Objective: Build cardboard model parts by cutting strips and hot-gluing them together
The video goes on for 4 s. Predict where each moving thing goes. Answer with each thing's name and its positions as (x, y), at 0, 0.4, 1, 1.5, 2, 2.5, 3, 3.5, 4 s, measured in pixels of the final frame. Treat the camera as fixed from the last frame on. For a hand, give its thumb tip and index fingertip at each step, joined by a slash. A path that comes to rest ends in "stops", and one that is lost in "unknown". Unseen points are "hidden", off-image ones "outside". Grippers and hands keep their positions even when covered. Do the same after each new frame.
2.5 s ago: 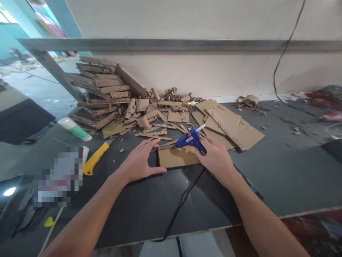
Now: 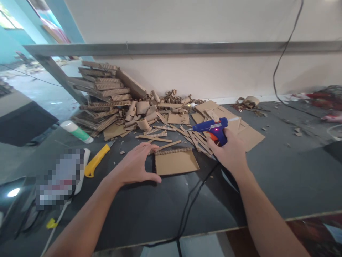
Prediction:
blue hot glue gun: (213, 128) (204, 130) (202, 132) (200, 133) (198, 135) (197, 135) (195, 136) (190, 138) (189, 138)
narrow corrugated cardboard strip: (169, 146) (166, 145) (167, 143) (172, 148) (173, 150) (173, 150) (174, 151) (171, 151) (171, 151)
left hand: (160, 179)/(159, 149) (153, 151)/(154, 147) (152, 150)/(154, 150) (157, 158)/(159, 159) (157, 155)/(159, 156) (158, 155)/(160, 155) (158, 155)/(163, 155) (161, 154)/(160, 150) (160, 154)/(159, 152)
right hand: (209, 138)/(215, 139) (197, 139)/(203, 140) unknown

